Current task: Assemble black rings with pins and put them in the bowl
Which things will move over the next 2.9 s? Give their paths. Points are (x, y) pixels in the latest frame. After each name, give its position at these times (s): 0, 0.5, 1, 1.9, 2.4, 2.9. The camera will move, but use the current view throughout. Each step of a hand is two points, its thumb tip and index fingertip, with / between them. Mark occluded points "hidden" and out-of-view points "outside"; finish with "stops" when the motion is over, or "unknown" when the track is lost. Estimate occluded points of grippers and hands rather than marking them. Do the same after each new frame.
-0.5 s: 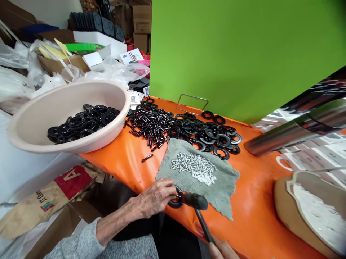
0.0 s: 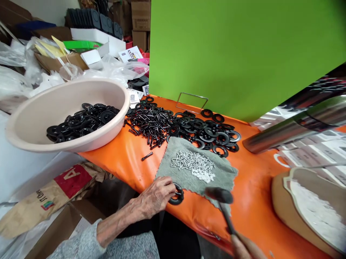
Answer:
black plastic ring: (176, 194) (183, 204) (182, 208) (173, 205) (163, 193) (163, 195)
black stem pin: hidden (178, 199) (175, 198) (168, 196) hidden hidden
left hand: (173, 193)/(174, 200) (183, 200)/(180, 202) (180, 209)/(182, 212) (171, 197)/(170, 201) (163, 183)/(163, 189) (165, 184)/(163, 191)

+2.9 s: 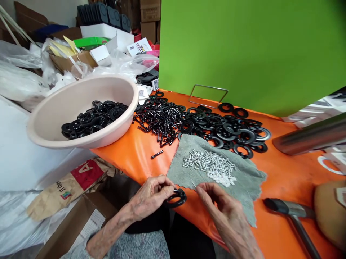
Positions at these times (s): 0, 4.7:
left hand: (178, 186)/(176, 193) (141, 140)/(143, 144)
right hand: (198, 187)/(197, 191) (226, 201)/(223, 195)

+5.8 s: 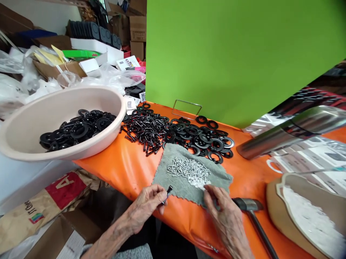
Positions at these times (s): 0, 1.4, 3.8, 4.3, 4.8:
black plastic ring: hidden hidden (170, 136) (175, 205) (171, 207)
black stem pin: (167, 196) (172, 200) hidden hidden (187, 209)
left hand: (170, 191)/(166, 201) (176, 194)/(175, 206) (167, 135)/(170, 134) (177, 213)/(172, 191) (178, 220)/(181, 197)
right hand: (207, 191)/(205, 189) (184, 198)/(183, 198) unknown

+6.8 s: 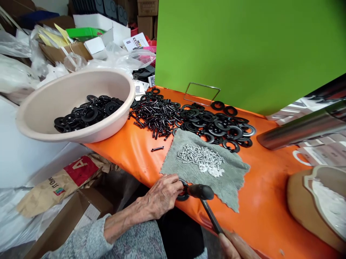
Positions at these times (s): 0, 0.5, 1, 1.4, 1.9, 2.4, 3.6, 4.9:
black plastic ring: (182, 191) (183, 190) (187, 192) (187, 194) (184, 206) (171, 188) (172, 191) (175, 189)
left hand: (181, 188)/(182, 195) (180, 189)/(181, 196) (189, 188)/(185, 194) (188, 193)/(187, 195) (179, 201)/(181, 207) (169, 181)/(169, 184) (172, 181)/(172, 185) (172, 184)/(175, 189)

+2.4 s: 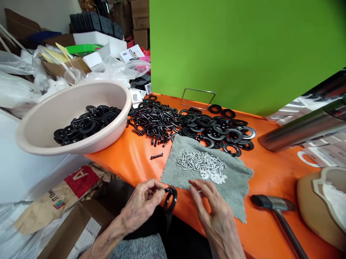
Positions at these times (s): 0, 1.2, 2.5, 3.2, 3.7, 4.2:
black plastic ring: (170, 200) (172, 203) (175, 201) (174, 191) (170, 188) (175, 193)
black stem pin: (165, 190) hidden hidden hidden hidden (170, 184)
left hand: (168, 192)/(169, 196) (171, 192)/(172, 197) (171, 195)/(175, 201) (172, 187)/(176, 190) (168, 179)/(169, 185) (172, 181)/(172, 189)
right hand: (190, 192)/(186, 183) (187, 203)/(186, 208) (181, 210)/(177, 194) (182, 194)/(177, 187) (191, 186)/(186, 186) (175, 200)/(178, 182)

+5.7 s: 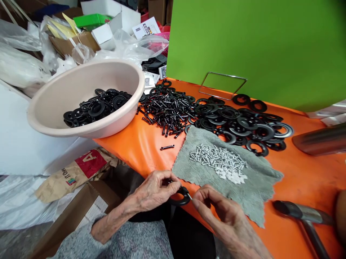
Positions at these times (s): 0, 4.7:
black plastic ring: (179, 196) (70, 95)
left hand: (183, 184)/(181, 190) (157, 144)/(158, 146)

